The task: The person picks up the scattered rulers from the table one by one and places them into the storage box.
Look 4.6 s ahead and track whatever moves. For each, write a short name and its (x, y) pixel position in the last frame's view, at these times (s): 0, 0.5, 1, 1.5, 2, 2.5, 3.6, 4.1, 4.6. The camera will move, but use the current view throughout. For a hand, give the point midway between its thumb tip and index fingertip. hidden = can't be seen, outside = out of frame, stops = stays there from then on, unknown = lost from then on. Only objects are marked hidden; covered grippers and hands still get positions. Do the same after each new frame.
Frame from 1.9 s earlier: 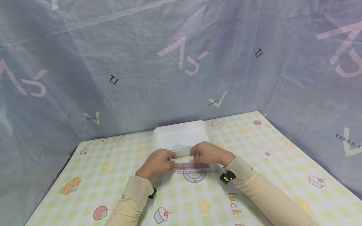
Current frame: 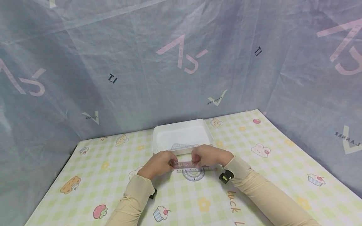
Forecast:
left hand: (175, 167) (176, 169) (174, 168) (173, 169) (172, 168) (173, 169) (175, 175) stops

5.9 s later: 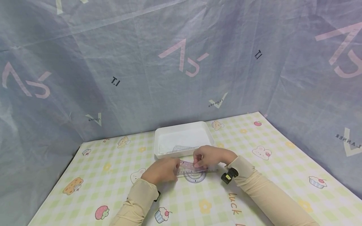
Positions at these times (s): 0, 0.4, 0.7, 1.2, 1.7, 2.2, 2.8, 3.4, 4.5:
clear patterned ruler: (187, 171) (185, 163) (185, 155) (184, 149) stops
left hand: (177, 174) (174, 163) (174, 158) (173, 151) (171, 153) (172, 154) stops
right hand: (197, 166) (195, 158) (192, 153) (193, 149) (197, 150) (199, 148) (197, 148) (196, 150) (193, 148)

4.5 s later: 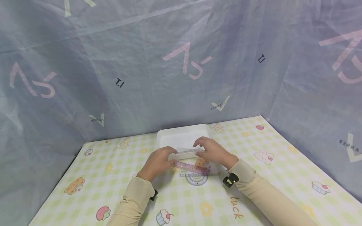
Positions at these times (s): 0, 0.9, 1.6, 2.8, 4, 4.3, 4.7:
left hand: (177, 157) (177, 160) (178, 167) (175, 172) (173, 174) (174, 172) (175, 171)
right hand: (195, 151) (195, 170) (196, 172) (196, 172) (199, 171) (199, 171) (201, 168)

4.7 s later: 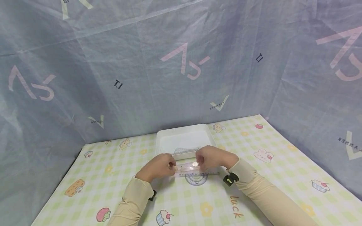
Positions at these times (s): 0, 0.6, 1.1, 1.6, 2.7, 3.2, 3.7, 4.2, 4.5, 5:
pink translucent ruler: (187, 167) (186, 158) (185, 156) (185, 154) stops
left hand: (174, 171) (175, 163) (174, 160) (174, 158) (172, 157) (171, 155) (172, 156) (174, 159) stops
right hand: (200, 168) (198, 159) (198, 155) (197, 153) stops

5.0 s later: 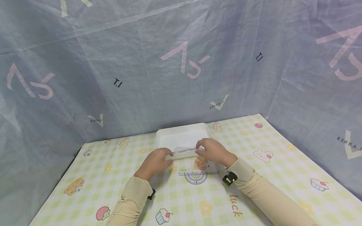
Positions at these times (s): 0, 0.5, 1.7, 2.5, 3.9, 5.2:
clear ruler with dark markings: (199, 171) (199, 171) (199, 171) (198, 171) (192, 171) (189, 172)
left hand: (174, 159) (174, 159) (180, 166) (181, 173) (182, 175) (175, 175)
right hand: (196, 151) (196, 150) (195, 160) (199, 169) (194, 171) (198, 172)

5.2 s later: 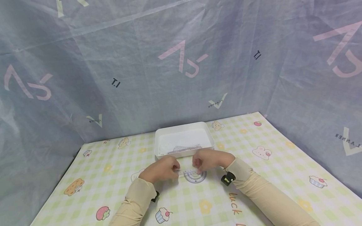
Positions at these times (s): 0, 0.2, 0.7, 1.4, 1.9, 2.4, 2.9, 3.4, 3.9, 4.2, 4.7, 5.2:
clear ruler with dark markings: (188, 171) (187, 171) (185, 169) (183, 162) (183, 155) (184, 154) (184, 154) (184, 153) stops
left hand: (174, 174) (172, 172) (169, 170) (173, 165) (172, 159) (173, 158) (171, 157) (171, 158) stops
right hand: (197, 171) (196, 171) (197, 169) (194, 161) (193, 155) (194, 155) (197, 155) (196, 153) stops

